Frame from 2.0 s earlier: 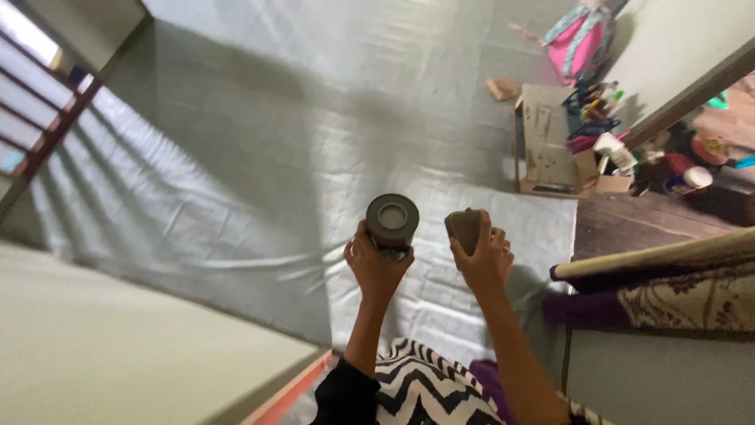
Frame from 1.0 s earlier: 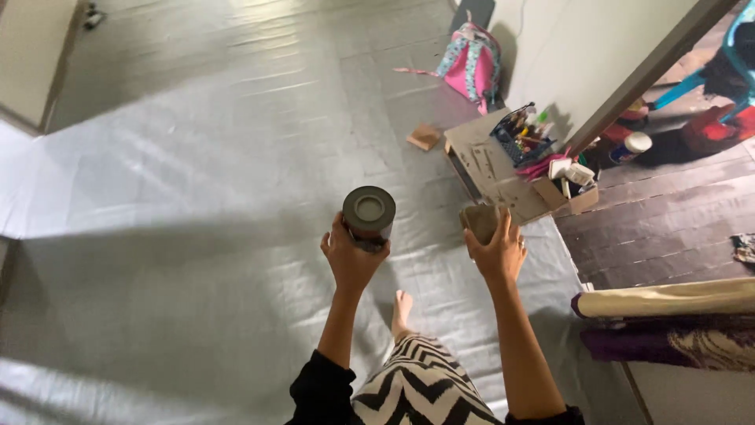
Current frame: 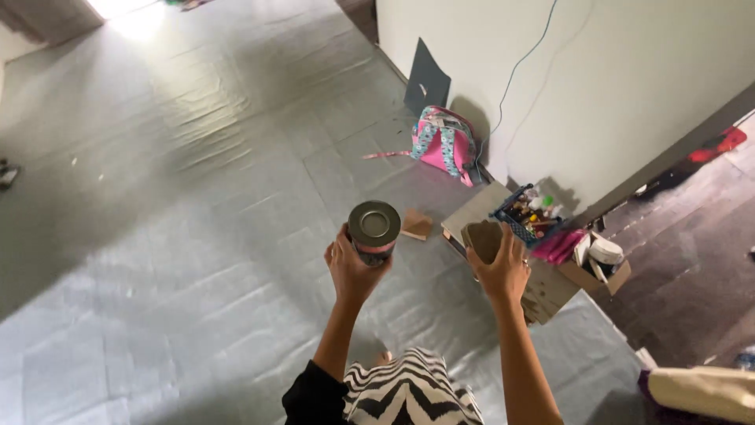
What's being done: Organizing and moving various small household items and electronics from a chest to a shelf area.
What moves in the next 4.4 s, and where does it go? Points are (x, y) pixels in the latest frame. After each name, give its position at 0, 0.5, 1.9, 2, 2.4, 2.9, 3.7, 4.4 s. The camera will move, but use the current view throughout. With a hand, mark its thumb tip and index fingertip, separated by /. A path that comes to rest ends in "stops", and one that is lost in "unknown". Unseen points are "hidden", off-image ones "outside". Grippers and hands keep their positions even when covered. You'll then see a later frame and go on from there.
round metal tin can: (374, 229) (404, 162) (460, 117) (459, 125) (464, 140) (473, 156) (476, 168) (476, 126)
small brown block: (483, 240) (519, 223) (487, 163) (484, 167) (476, 176) (460, 193) (455, 196) hidden
left hand: (388, 254)/(348, 221) (412, 192)/(384, 154) (455, 140)/(456, 107) (453, 147)/(453, 115) (461, 159)/(459, 132) (469, 172)/(469, 148) (462, 183)/(467, 161) (503, 168)/(521, 154)
right hand: (468, 248)/(506, 219) (501, 223)/(543, 214) (474, 163)/(506, 162) (471, 166)/(503, 167) (465, 176)/(492, 175) (448, 193)/(470, 193) (445, 201)/(459, 194) (508, 186)/(533, 181)

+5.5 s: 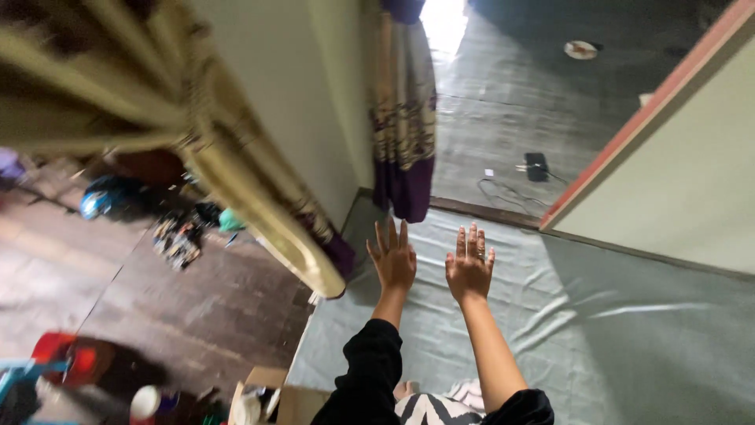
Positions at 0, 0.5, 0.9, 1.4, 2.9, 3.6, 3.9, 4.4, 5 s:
left hand: (410, 247)/(403, 219) (466, 185)/(464, 161) (491, 142)/(489, 120) (505, 78)/(503, 58) outside outside outside outside outside
right hand: (449, 253)/(463, 226) (499, 184)/(515, 160) (520, 134)/(534, 113) (529, 70)/(541, 51) outside outside outside outside outside

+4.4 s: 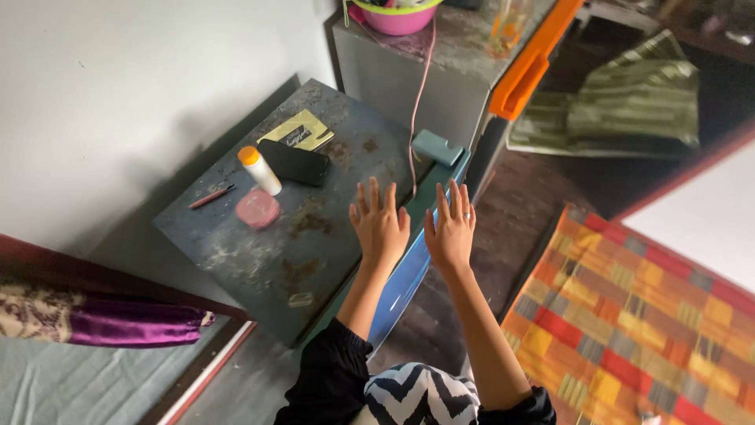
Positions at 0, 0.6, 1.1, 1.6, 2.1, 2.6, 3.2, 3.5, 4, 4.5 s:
pink charging cable: (421, 89) (421, 89) (421, 89) (411, 72) (415, 15) outside outside outside outside outside
left hand: (403, 211)/(391, 184) (449, 129)/(435, 111) (420, 106)/(407, 105) (415, 91)/(406, 98) (416, 5)/(408, 13) outside outside outside outside outside
right hand: (430, 212)/(441, 185) (504, 109)/(508, 83) (475, 62)/(469, 48) (459, 21)/(450, 9) outside outside outside outside (450, 1)/outside outside

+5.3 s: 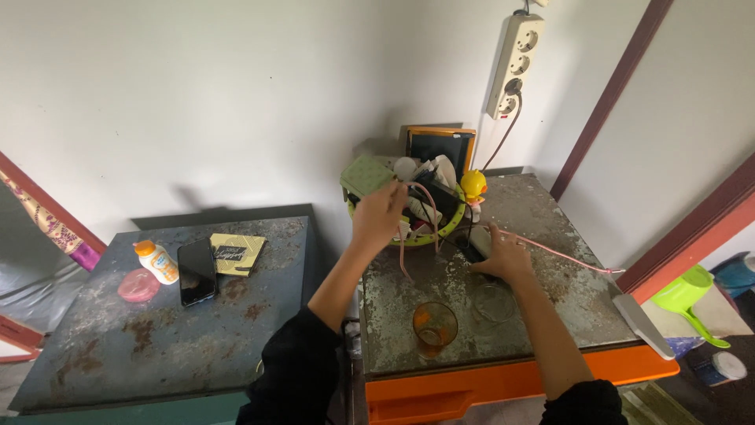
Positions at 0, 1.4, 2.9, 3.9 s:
pink charging cable: (431, 207) (432, 248) (524, 163) (463, 188)
white oblong power bank: (481, 240) (420, 181) (432, 204) (432, 204)
flat black device: (470, 250) (409, 193) (418, 184) (418, 184)
left hand: (403, 187)/(403, 199) (382, 220)/(377, 221) (415, 167)/(416, 188) (445, 183)/(438, 206)
right hand: (469, 271)/(492, 223) (418, 218)/(430, 159) (561, 175)/(553, 174) (481, 186)/(478, 182)

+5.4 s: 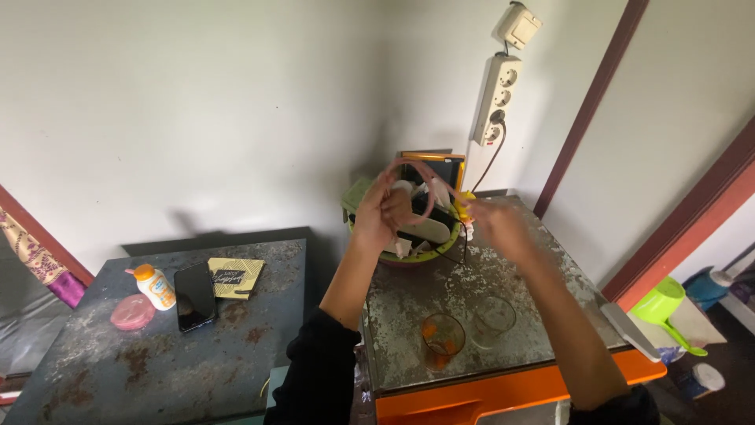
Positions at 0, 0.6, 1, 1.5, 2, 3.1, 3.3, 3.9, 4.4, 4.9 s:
pink charging cable: (425, 183) (411, 200) (394, 189) (393, 181) (392, 180) (397, 193) stops
yellow-headed toy figure: (466, 208) (466, 208) (466, 208) (466, 208) (466, 208) (466, 208) (466, 208) (466, 208) (459, 208) (474, 221)
left hand: (386, 177)/(400, 185) (417, 193)/(424, 206) (402, 181)/(402, 188) (399, 193)/(400, 190) (392, 203)/(404, 183) (347, 234)/(337, 239) (354, 235)/(347, 239) (355, 240)/(344, 244) (351, 244)/(341, 243) (349, 244)/(339, 242)
right hand: (472, 212)/(456, 199) (412, 209)/(421, 196) (408, 183)/(405, 180) (411, 196)/(413, 194) (418, 204)/(421, 203) (458, 213)/(460, 213) (459, 218)/(460, 220) (462, 230)/(465, 236) (460, 221)/(458, 194) (468, 231)/(480, 218)

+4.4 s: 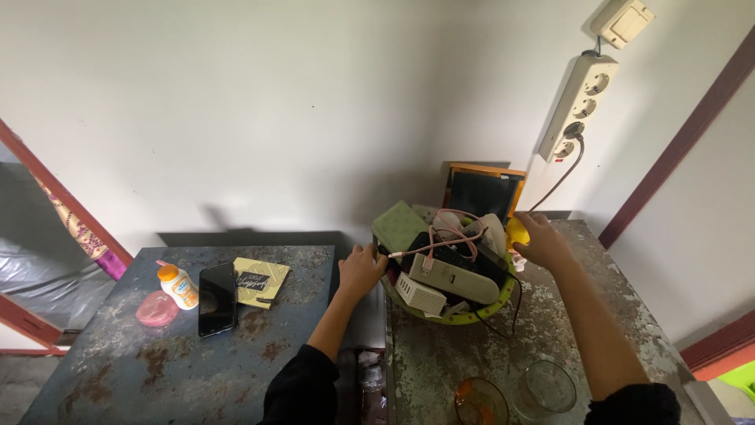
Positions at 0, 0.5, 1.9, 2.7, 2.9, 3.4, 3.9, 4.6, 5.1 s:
green and pink basket of electronics: (446, 273) (442, 272) (440, 279) (389, 308) (366, 320) (298, 418) outside outside outside
yellow-headed toy figure: (518, 237) (533, 252) (506, 237) (455, 254) (435, 258) (376, 337) outside outside outside
left hand: (384, 258)/(373, 253) (382, 256)/(372, 250) (382, 265)/(367, 262) (333, 289)/(317, 290) (305, 300)/(291, 303) (233, 382)/(219, 380) outside outside outside
right hand: (514, 245)/(515, 212) (522, 256)/(538, 241) (499, 248)/(515, 223) (458, 273)/(462, 238) (440, 277)/(443, 241) (385, 354)/(387, 309) outside/(289, 408) outside/(14, 414) outside

